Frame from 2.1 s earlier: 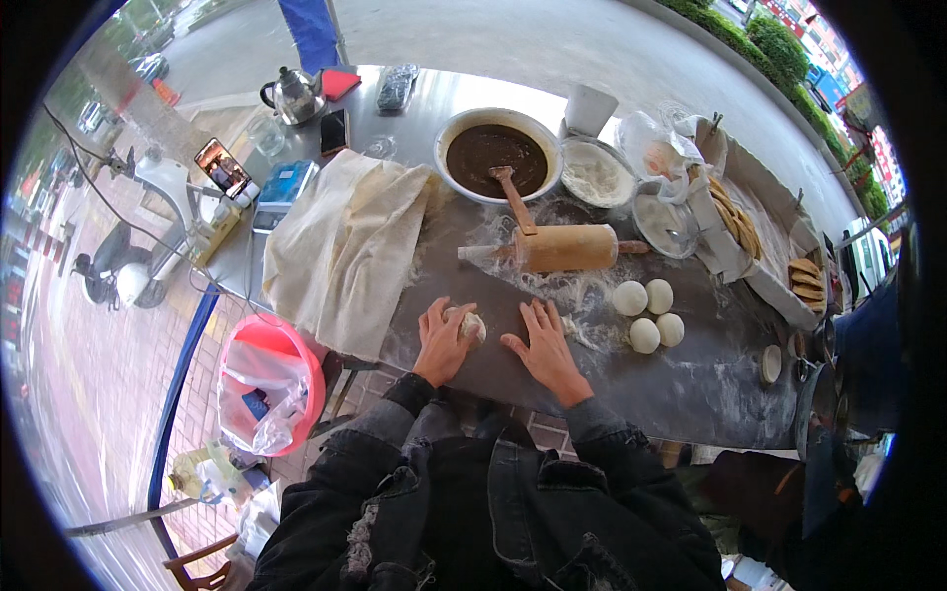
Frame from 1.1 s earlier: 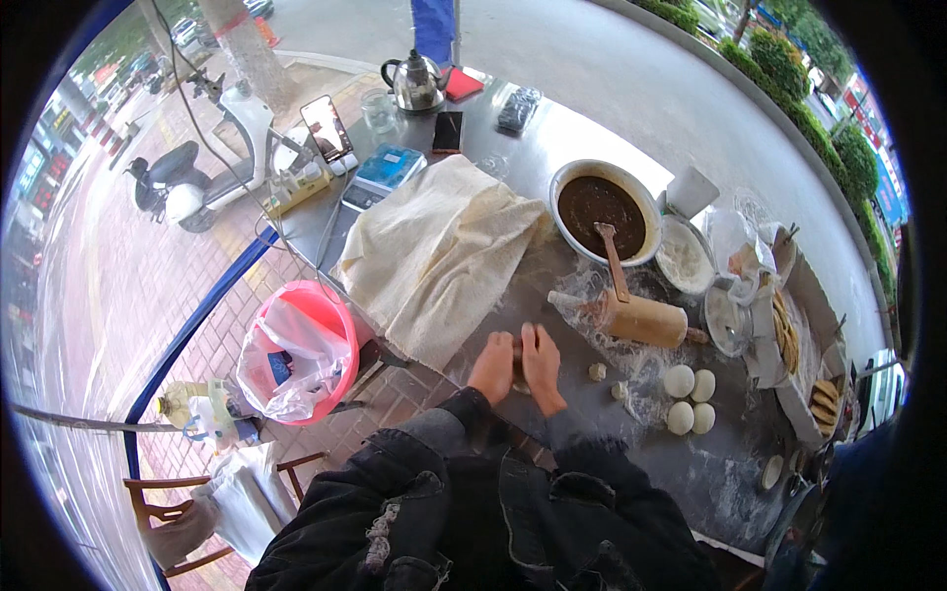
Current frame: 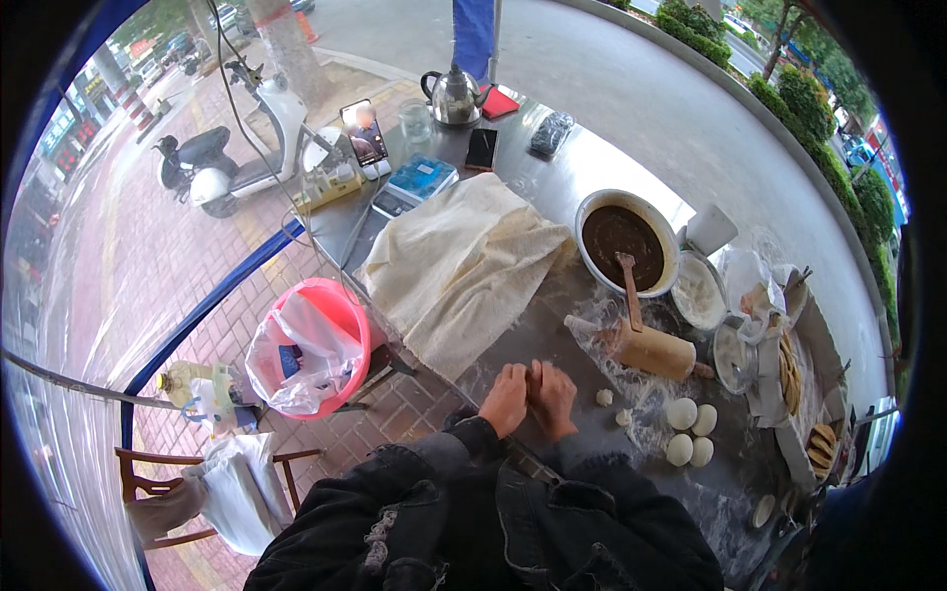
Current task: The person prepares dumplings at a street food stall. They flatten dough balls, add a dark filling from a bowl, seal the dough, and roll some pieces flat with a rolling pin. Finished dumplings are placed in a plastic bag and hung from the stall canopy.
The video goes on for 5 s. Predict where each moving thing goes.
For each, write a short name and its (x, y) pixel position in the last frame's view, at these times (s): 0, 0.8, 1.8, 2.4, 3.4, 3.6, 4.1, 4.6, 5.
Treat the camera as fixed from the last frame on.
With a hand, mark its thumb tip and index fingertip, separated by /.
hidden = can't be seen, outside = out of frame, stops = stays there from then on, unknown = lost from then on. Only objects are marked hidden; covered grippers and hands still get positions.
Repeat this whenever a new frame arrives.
dough ball: (528, 387) (532, 393) (528, 388) (533, 383) hidden hidden (559, 405) (569, 385) (546, 378)
left hand: (523, 393)/(524, 375) (526, 394)/(530, 378) (523, 398)/(524, 385) (532, 388)/(527, 378) (525, 408)/(526, 369) (509, 398)/(514, 363) (532, 419)/(542, 372) (561, 382)/(560, 348) (554, 383)/(551, 343)
right hand: (532, 369)/(538, 376) (536, 375)/(538, 385) (534, 367)/(539, 376) (549, 358)/(548, 366) (535, 376)/(558, 355) (526, 377)/(554, 345) (563, 404)/(571, 392) (578, 381)/(581, 376) (571, 397)/(577, 392)

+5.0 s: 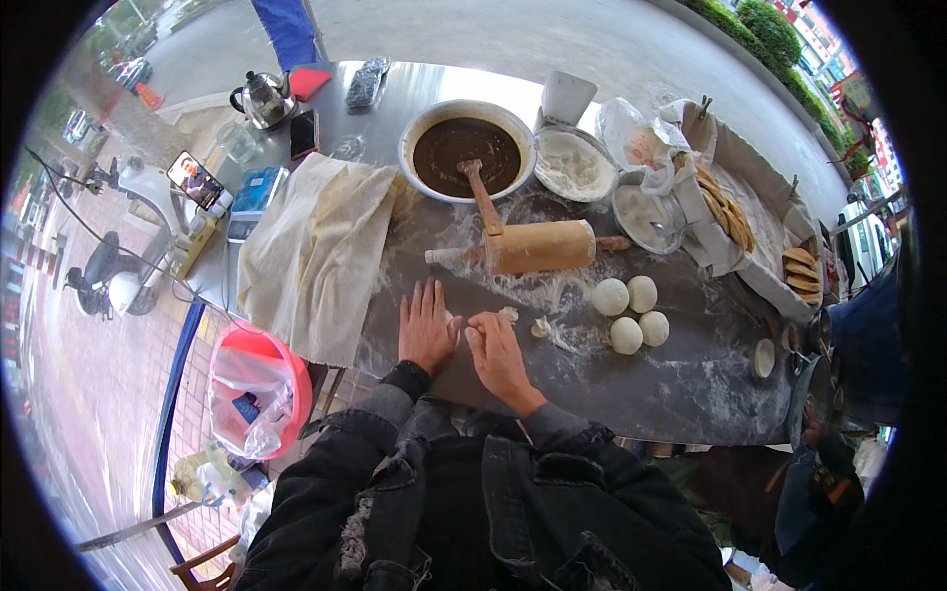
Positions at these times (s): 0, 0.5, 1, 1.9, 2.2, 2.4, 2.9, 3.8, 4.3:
dough ball: (448, 321) (439, 332) (442, 335) (462, 311) (456, 280) (435, 262) (434, 239) (465, 239) (465, 238)
wooden spatula: (482, 197) (482, 197) (482, 197) (482, 197) (482, 197) (482, 197) (484, 154) (467, 150) (526, 169)
left hand: (459, 322)/(436, 285) (439, 334)/(426, 314) (437, 339)/(433, 321) (457, 323)/(456, 310) (455, 299)/(455, 281) (442, 276)/(453, 262) (429, 238)/(444, 227) (455, 203)/(470, 219) (453, 202)/(470, 219)
right hand: (472, 331)/(477, 324) (508, 360)/(537, 318) (474, 342)/(487, 304) (475, 318)/(476, 301) (465, 287)/(466, 267) (450, 256)/(458, 234) (517, 170)/(511, 166) (492, 172)/(486, 157) (557, 168)/(563, 179)

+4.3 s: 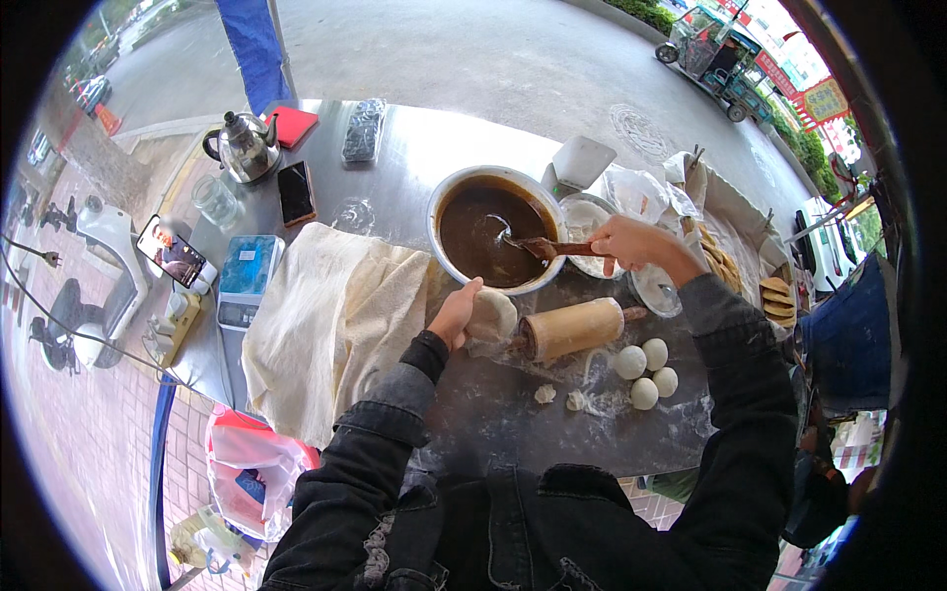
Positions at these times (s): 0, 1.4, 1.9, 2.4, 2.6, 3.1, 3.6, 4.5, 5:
dough ball: (491, 315) (450, 329) (469, 299) (476, 280) (466, 293) (455, 312) (469, 335) (487, 421) (484, 419)
wooden spatula: (559, 248) (515, 300) stops
left hand: (477, 278)/(494, 294) (451, 319)/(460, 306) (433, 265)/(478, 271) (425, 251)/(486, 256) (413, 265)/(475, 267) (404, 286)/(463, 287) (409, 322)/(466, 306) (448, 407)/(484, 395) (450, 406)/(482, 394)
right hand: (592, 250)/(595, 260) (523, 243)/(513, 201) (539, 278)/(516, 245) (528, 322)/(506, 269) (519, 323)/(494, 276) (523, 275)/(504, 246) (505, 372)/(505, 327) (566, 426)/(569, 396) (518, 434)/(534, 400)

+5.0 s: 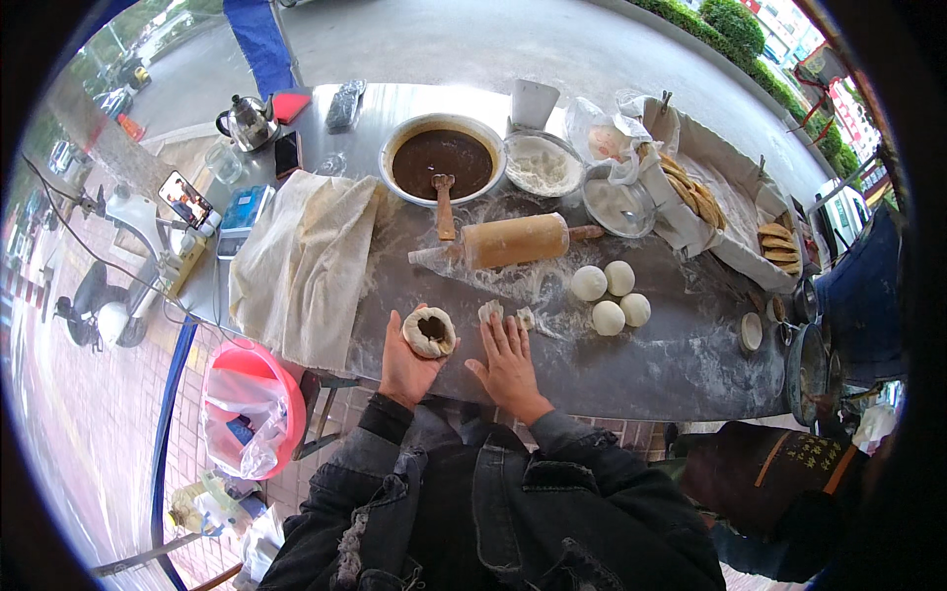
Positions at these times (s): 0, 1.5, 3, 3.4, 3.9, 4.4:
dough ball: (429, 332) (440, 334) (439, 356) (418, 371) (412, 339) hidden
left hand: (394, 314)/(427, 306) (385, 320)/(436, 303) (438, 349)/(446, 335) (402, 368)/(421, 353) (405, 341)/(413, 321) (407, 314)/(437, 302)
right hand: (472, 359)/(487, 322) (513, 310)/(511, 301) (441, 390)/(441, 310) (407, 387)/(400, 353) (388, 342)/(393, 321) (397, 319)/(410, 294)

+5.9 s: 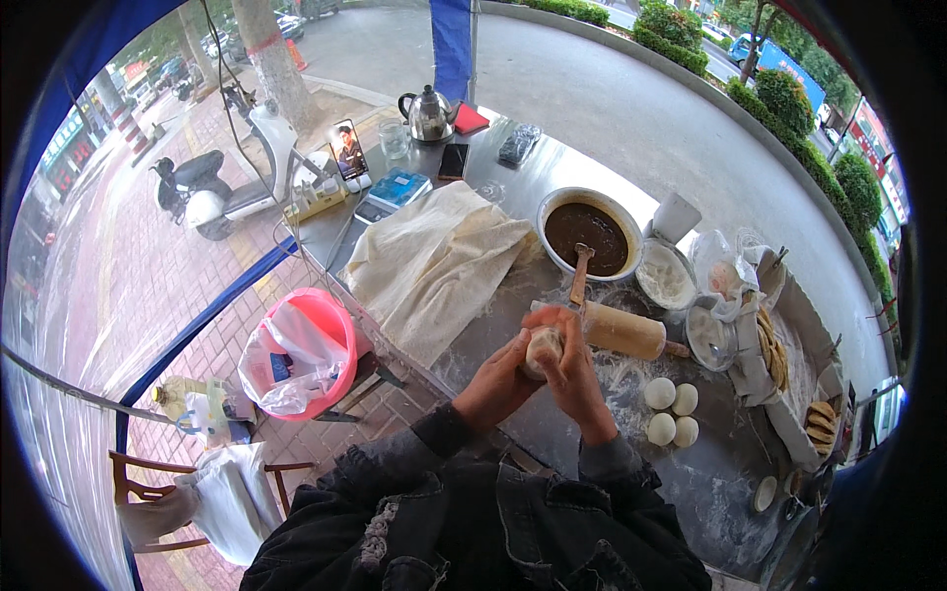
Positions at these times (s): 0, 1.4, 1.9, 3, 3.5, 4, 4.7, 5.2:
dough ball: (545, 350) (538, 358) (548, 362) (612, 436) (576, 387) (596, 389) (624, 393) (626, 394)
left hand: (532, 342)/(552, 329) (525, 347)/(547, 327) (526, 346)/(552, 334) (554, 400)/(563, 404) (533, 389)/(547, 399) (523, 364)/(547, 379) (528, 363)/(548, 373) (447, 314)/(453, 289)
right hand: (539, 338)/(542, 331) (532, 355)/(538, 340) (539, 354)/(538, 337) (613, 416)/(610, 413) (564, 379)/(576, 371) (548, 370)/(576, 347) (587, 414)/(622, 390) (533, 353)/(548, 336)

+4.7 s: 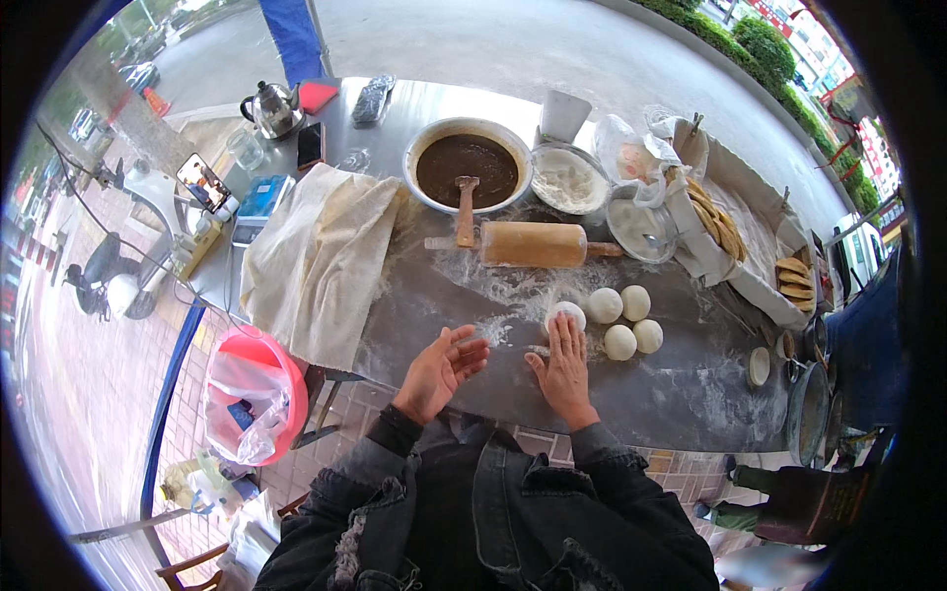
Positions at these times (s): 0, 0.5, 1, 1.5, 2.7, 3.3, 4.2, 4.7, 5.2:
dough ball: hidden hidden hidden (439, 309) (433, 319) (458, 322) (448, 328) (442, 331) (420, 330)
left hand: (444, 329)/(472, 329) (351, 306)/(346, 278) (314, 292)/(316, 285) (412, 327)/(396, 281) (440, 327)/(423, 297) (459, 325)/(456, 318) (456, 335)/(453, 319) (449, 338)/(433, 314) (421, 339)/(411, 326)
right hand: (534, 352)/(562, 315) (449, 312)/(460, 288) (397, 221)/(398, 211) (454, 323)/(451, 306) (443, 329)/(446, 303) (460, 328)/(455, 314) (458, 338)/(450, 324) (482, 319)/(491, 306) (413, 290)/(422, 297)

